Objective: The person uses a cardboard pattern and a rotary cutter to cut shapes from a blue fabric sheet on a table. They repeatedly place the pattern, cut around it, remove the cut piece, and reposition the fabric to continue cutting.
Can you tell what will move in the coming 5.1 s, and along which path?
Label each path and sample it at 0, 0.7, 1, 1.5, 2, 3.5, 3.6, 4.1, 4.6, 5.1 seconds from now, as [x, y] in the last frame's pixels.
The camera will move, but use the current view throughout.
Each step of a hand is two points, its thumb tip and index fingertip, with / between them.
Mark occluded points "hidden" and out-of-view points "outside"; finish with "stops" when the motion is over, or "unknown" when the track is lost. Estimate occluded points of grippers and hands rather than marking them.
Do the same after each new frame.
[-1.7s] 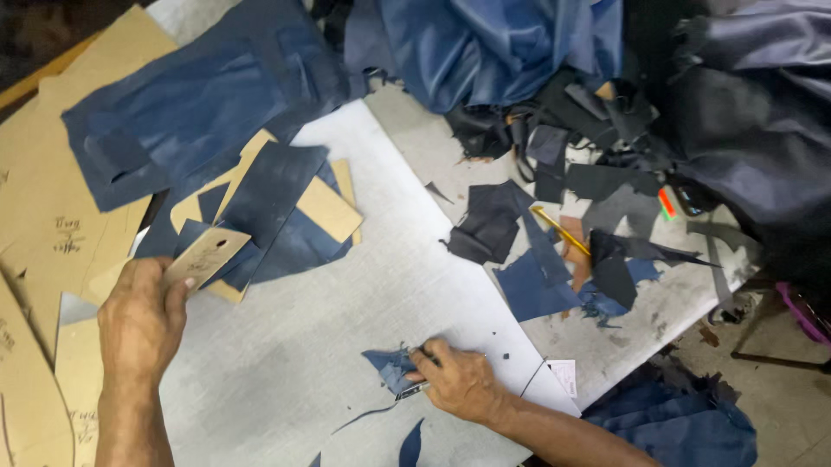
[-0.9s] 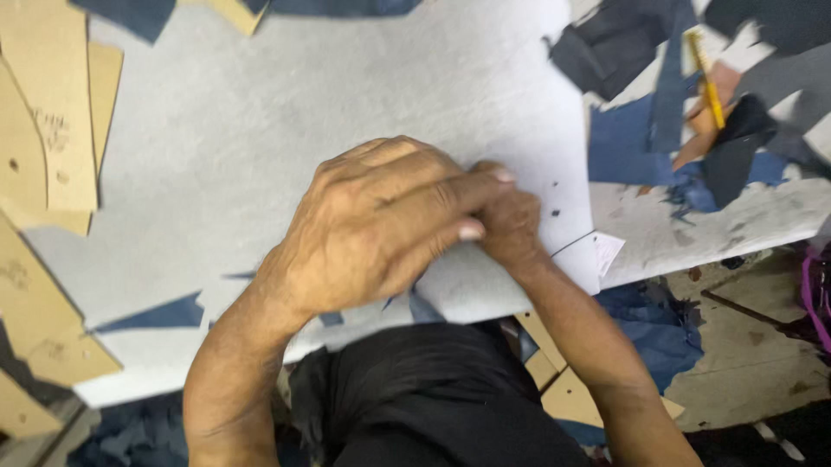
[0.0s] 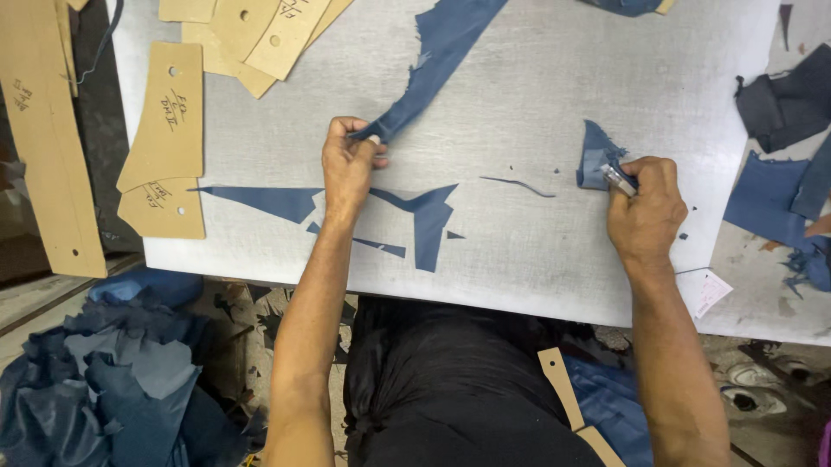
metal cutting knife: [618, 179] [459, 112] [478, 11] [506, 176] [525, 284] [619, 240] [650, 249] [703, 197] [671, 156] [693, 214]
small bunch of blue scraps: [599, 154] [446, 135] outside [531, 228] hidden hidden hidden hidden hidden hidden
long ragged blue offcut: [435, 58] [484, 48] [484, 58] hidden hidden hidden hidden hidden hidden hidden
tapered triangular blue scrap: [270, 201] [285, 203] [327, 204] hidden hidden hidden hidden hidden hidden hidden
large blue leather sheet: hidden hidden outside outside outside [307, 28] [290, 23] [257, 121] [296, 164] [329, 182]
left hand: [372, 139]/[365, 129] [260, 200]/[252, 195] [311, 174]/[303, 174] [462, 279]/[474, 276] outside [168, 17]/[168, 17] outside/[146, 4] [28, 90]/[23, 85] [201, 181]/[165, 163] [344, 173]/[329, 165]
right hand: [617, 176]/[624, 176] [458, 119]/[460, 110] [478, 31]/[486, 14] [500, 226]/[507, 217] [521, 276]/[534, 269] [609, 243]/[617, 224] [640, 246]/[642, 233] [708, 211]/[715, 178] [646, 155]/[677, 138] [656, 204]/[669, 212]

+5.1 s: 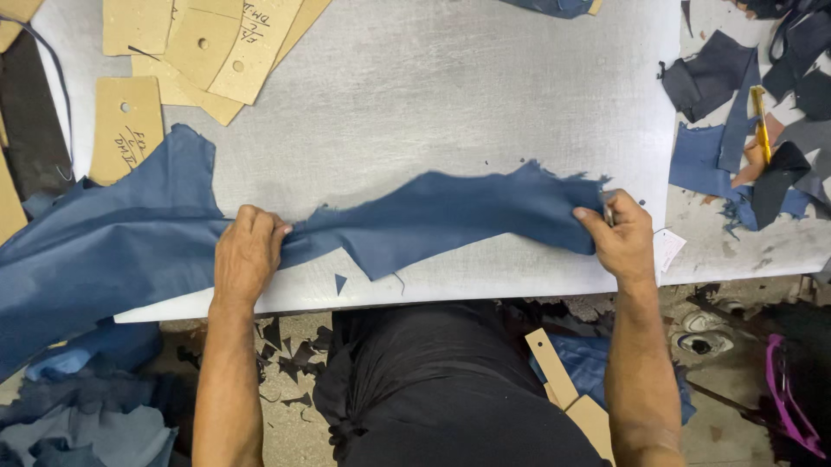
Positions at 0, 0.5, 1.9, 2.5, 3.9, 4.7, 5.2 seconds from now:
metal cutting knife: [608, 213] [618, 231] [627, 183] [507, 170] [539, 153] [565, 265] [564, 250]
large blue leather sheet: [279, 240] [268, 249] [304, 215] [298, 213] [284, 228] stops
long curved cardboard pattern: hidden hidden hidden hidden [292, 122] [473, 226] [467, 223]
left hand: [294, 229]/[278, 224] [251, 247]/[214, 257] [472, 233]/[453, 173] [381, 231]/[343, 176] [162, 164]/[167, 163] [330, 243]/[335, 243] [343, 260]/[328, 232]
right hand: [577, 209]/[589, 214] [584, 221]/[592, 229] [620, 162]/[624, 170] [489, 186]/[517, 148] [535, 138]/[553, 133] [566, 257]/[572, 239] [571, 244]/[568, 229]

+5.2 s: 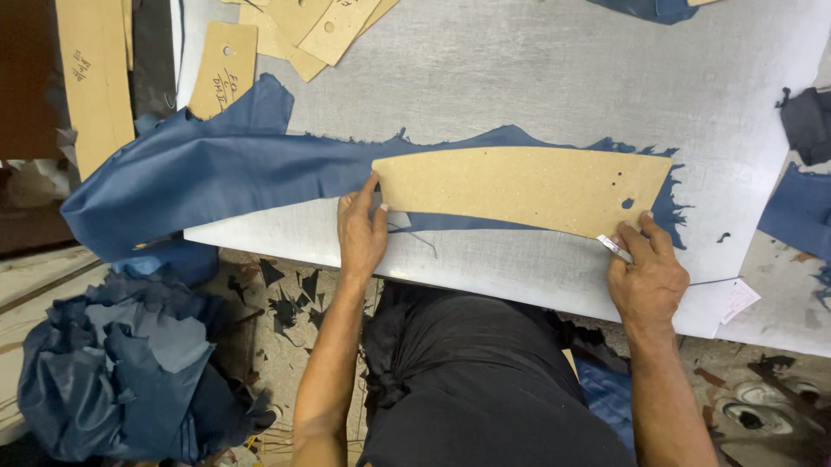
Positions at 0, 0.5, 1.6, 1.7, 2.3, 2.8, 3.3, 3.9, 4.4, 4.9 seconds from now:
metal cutting knife: [613, 246] [617, 247] [587, 228] [610, 240] [582, 212] [559, 190] [539, 200] [525, 209] [541, 199] [559, 204]
large blue leather sheet: [318, 169] [318, 169] [318, 169] [318, 169] [351, 168] [320, 190] [349, 193] [355, 196] stops
long curved cardboard pattern: [522, 185] [503, 186] [557, 179] [530, 177] [509, 77] outside stops
long straight cardboard pattern: [97, 71] [97, 71] [97, 71] [97, 71] [97, 71] [97, 71] [97, 71] [97, 71] [68, 99] outside
left hand: [383, 208]/[374, 177] [394, 201]/[357, 164] [414, 220]/[411, 194] [403, 217]/[400, 195] [297, 168]/[292, 147] [222, 215]/[219, 217] [317, 207]/[305, 167] [195, 202]/[142, 169] [112, 168]/[57, 141] outside
right hand: [622, 242]/[624, 225] [622, 241]/[623, 231] [552, 232]/[548, 236] [594, 226]/[598, 220] [707, 137]/[714, 131] [558, 188]/[561, 187] [537, 191]/[546, 191] [524, 197]/[534, 200] [538, 186]/[546, 191] [551, 181]/[562, 183]

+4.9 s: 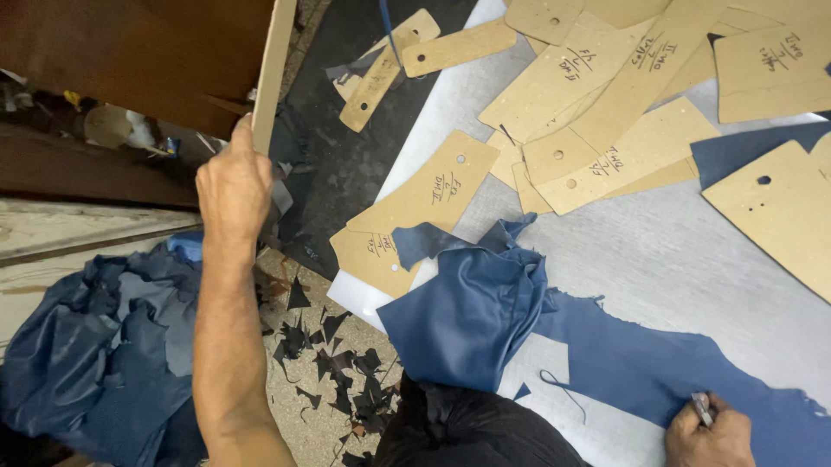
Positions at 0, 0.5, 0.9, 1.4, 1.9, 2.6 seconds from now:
metal cutting knife: [702, 410] [681, 446] [701, 448] outside outside outside
long straight cardboard pattern: [273, 71] [431, 116] [583, 213] stops
triangular cardboard pattern: [374, 257] [374, 257] [353, 237] [460, 182] [568, 371] [743, 436]
flared cardboard pattern: [435, 188] [435, 188] [431, 168] [569, 248] outside outside
left hand: [253, 155]/[245, 120] [368, 196]/[360, 167] [329, 218]/[315, 199] [379, 195]/[382, 171] [479, 331]/[489, 314] [662, 353]/[675, 342]
right hand: [703, 385]/[710, 391] [691, 427]/[697, 435] [711, 427]/[708, 431] outside outside outside

